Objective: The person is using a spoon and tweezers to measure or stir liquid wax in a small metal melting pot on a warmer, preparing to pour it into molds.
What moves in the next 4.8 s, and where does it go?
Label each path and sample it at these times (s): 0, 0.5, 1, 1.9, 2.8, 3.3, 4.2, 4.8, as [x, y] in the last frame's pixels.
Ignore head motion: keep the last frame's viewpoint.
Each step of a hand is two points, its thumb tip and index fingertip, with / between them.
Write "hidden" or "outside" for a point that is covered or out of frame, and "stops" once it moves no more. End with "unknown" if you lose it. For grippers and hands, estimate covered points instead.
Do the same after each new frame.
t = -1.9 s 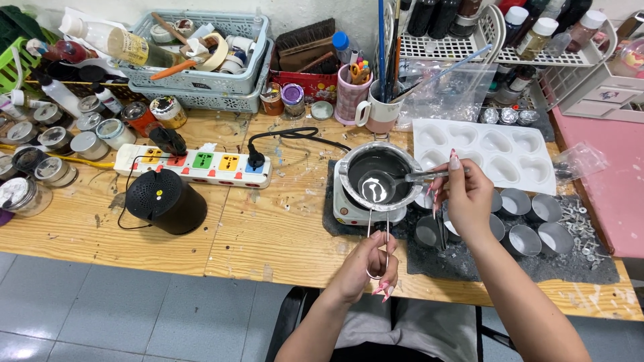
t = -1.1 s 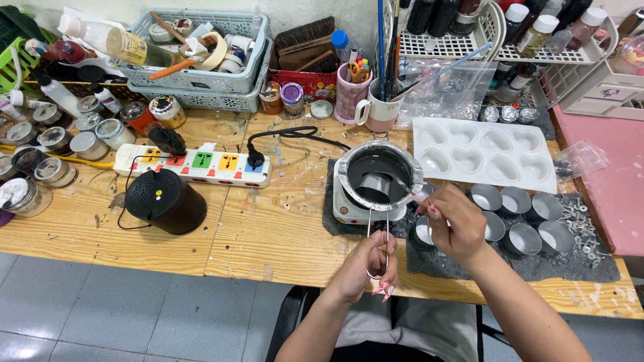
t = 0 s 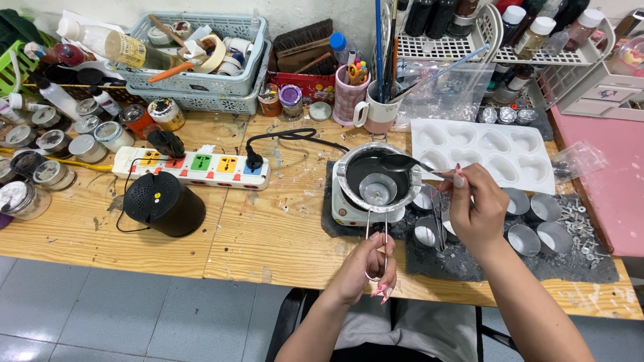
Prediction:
metal tweezers: [439, 223] [439, 223] [438, 209] [484, 227] [491, 228] [397, 190] [389, 171] [415, 190]
small metal tin cup: [377, 189] [377, 189] [377, 189] [377, 189] [377, 189] [379, 189] [371, 176] [379, 187]
left hand: [373, 233]/[387, 253] [374, 231]/[387, 253] [379, 234]/[391, 254] [394, 235]/[409, 258] [388, 234]/[402, 257] stops
right hand: [457, 171]/[449, 172] [476, 168]/[480, 169] [431, 217]/[447, 219] [492, 229]/[485, 231] [474, 227]/[469, 223] [390, 199]/[390, 185] [381, 177]/[374, 162] [404, 191]/[403, 178]

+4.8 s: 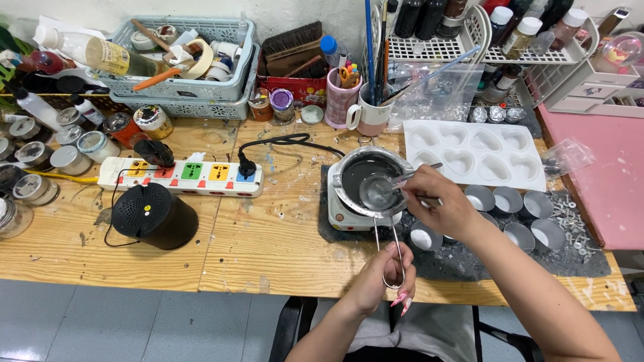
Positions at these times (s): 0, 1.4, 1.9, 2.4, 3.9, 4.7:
metal tweezers: [418, 196] [610, 247] [627, 250] [619, 269] [380, 174] [407, 172]
small metal tin cup: [378, 192] [360, 182] [360, 182] [360, 182] [368, 183] [372, 178]
right hand: [405, 196]/[404, 183] [592, 226]/[614, 228] [616, 239]/[625, 247] [610, 261]/[615, 262] [371, 181]/[374, 168] [402, 177]/[407, 154]

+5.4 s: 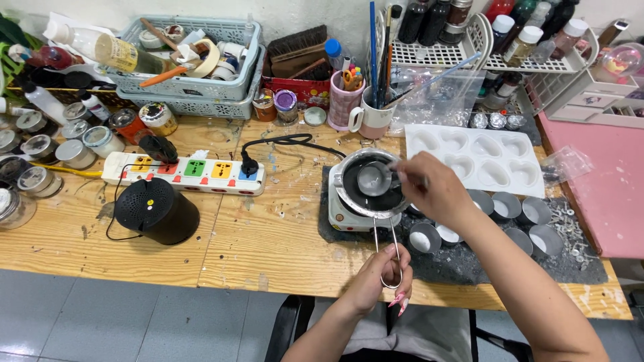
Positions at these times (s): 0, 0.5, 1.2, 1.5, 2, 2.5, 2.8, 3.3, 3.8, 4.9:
metal tweezers: [404, 176] [401, 215] [400, 192] [419, 184] [443, 180] [419, 189] [417, 193] [469, 202] [464, 224] [468, 244]
small metal tin cup: [373, 179] [375, 192] [378, 188] [376, 189] [368, 186] [368, 186] [368, 186] [368, 186] [368, 186] [379, 193]
right hand: [402, 176]/[398, 160] [407, 220]/[400, 228] [412, 207]/[403, 198] [415, 192]/[410, 178] [449, 180]/[447, 173] [419, 189]/[415, 181] [422, 196]/[414, 186] [481, 216]/[472, 202] [462, 243]/[468, 235] [426, 163]/[414, 167]

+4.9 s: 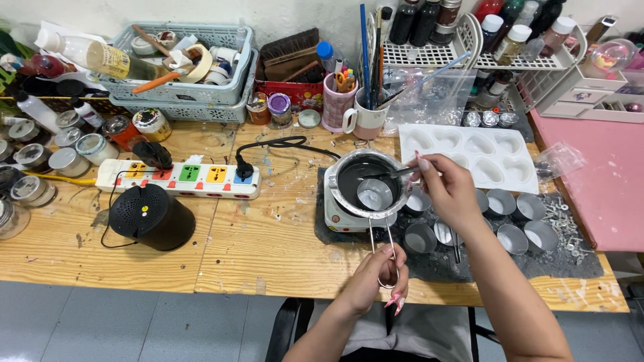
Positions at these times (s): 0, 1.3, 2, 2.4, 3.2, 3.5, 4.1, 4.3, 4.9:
metal spoon: [399, 173] [411, 177] [403, 187] [396, 185] [414, 180] stops
metal tweezers: [455, 241] [455, 241] [455, 241] [455, 241] [455, 241] [455, 241] [463, 232] [472, 224] [459, 242]
small metal tin cup: [374, 194] [375, 195] [367, 188] [360, 190] [368, 187] stops
right hand: [421, 163]/[409, 167] [449, 170]/[438, 172] [424, 184]/[416, 181] [434, 171]/[420, 175] [435, 177]/[428, 171] [468, 183]/[463, 168] [449, 221]/[460, 217] [458, 224]/[465, 220] [457, 248]/[457, 234]

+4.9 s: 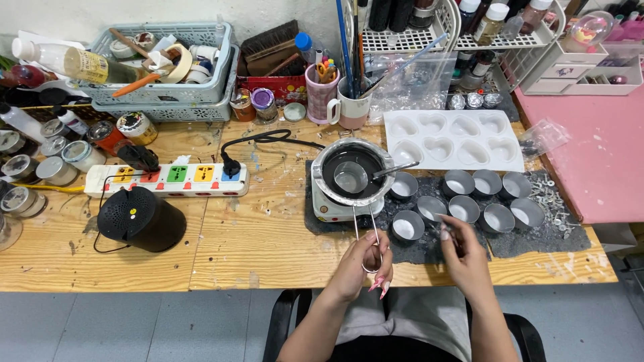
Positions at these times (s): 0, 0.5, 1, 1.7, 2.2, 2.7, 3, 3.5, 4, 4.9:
metal tweezers: [441, 227] [445, 233] [435, 241] [426, 234] [442, 216] [424, 235] [413, 235] [441, 232] [452, 227] [440, 208]
small metal tin cup: [406, 225] [419, 235] [410, 224] [405, 219] [406, 222] [406, 221] [407, 213] [414, 217] [436, 216] [433, 219]
small metal tin cup: [432, 210] [432, 210] [428, 216] [426, 215] [436, 198] [430, 189] stops
right hand: [445, 233]/[445, 219] [439, 236]/[440, 225] [426, 247]/[431, 229] [413, 240]/[416, 220] [436, 221]/[439, 214] [414, 240]/[419, 231] [420, 236]/[408, 222] [415, 239]/[430, 216] [425, 227]/[450, 208] [441, 223]/[444, 190]

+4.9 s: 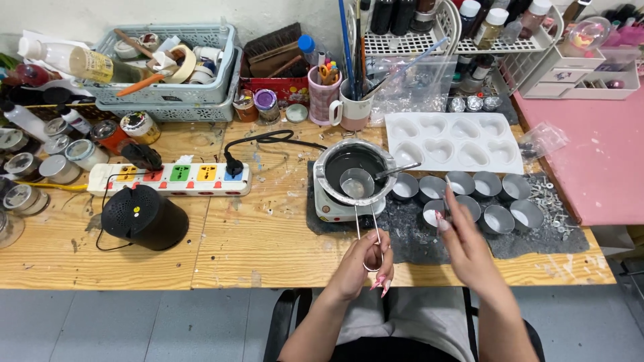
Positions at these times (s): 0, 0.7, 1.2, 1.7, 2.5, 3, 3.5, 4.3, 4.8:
metal tweezers: [447, 204] [398, 160] [394, 150] [376, 164] [386, 204] [390, 207] [393, 200] [397, 202] [443, 131]
small metal tin cup: [356, 183] [356, 183] [356, 183] [347, 179] [358, 181] [361, 182] [365, 180] [367, 181] [400, 145]
left hand: [372, 230]/[382, 251] [373, 231]/[383, 250] [373, 231]/[383, 252] [373, 231]/[383, 251] [370, 231]/[383, 251] [369, 229]/[385, 249] [370, 227]/[384, 245] [375, 219]/[381, 233] [377, 220]/[379, 234]
right hand: [444, 222]/[447, 190] [391, 160]/[393, 154] [386, 150]/[392, 145] [370, 169]/[364, 148] [399, 220]/[384, 228] [396, 220]/[389, 232] [396, 212]/[392, 224] [400, 216]/[393, 228] [441, 128]/[438, 115]

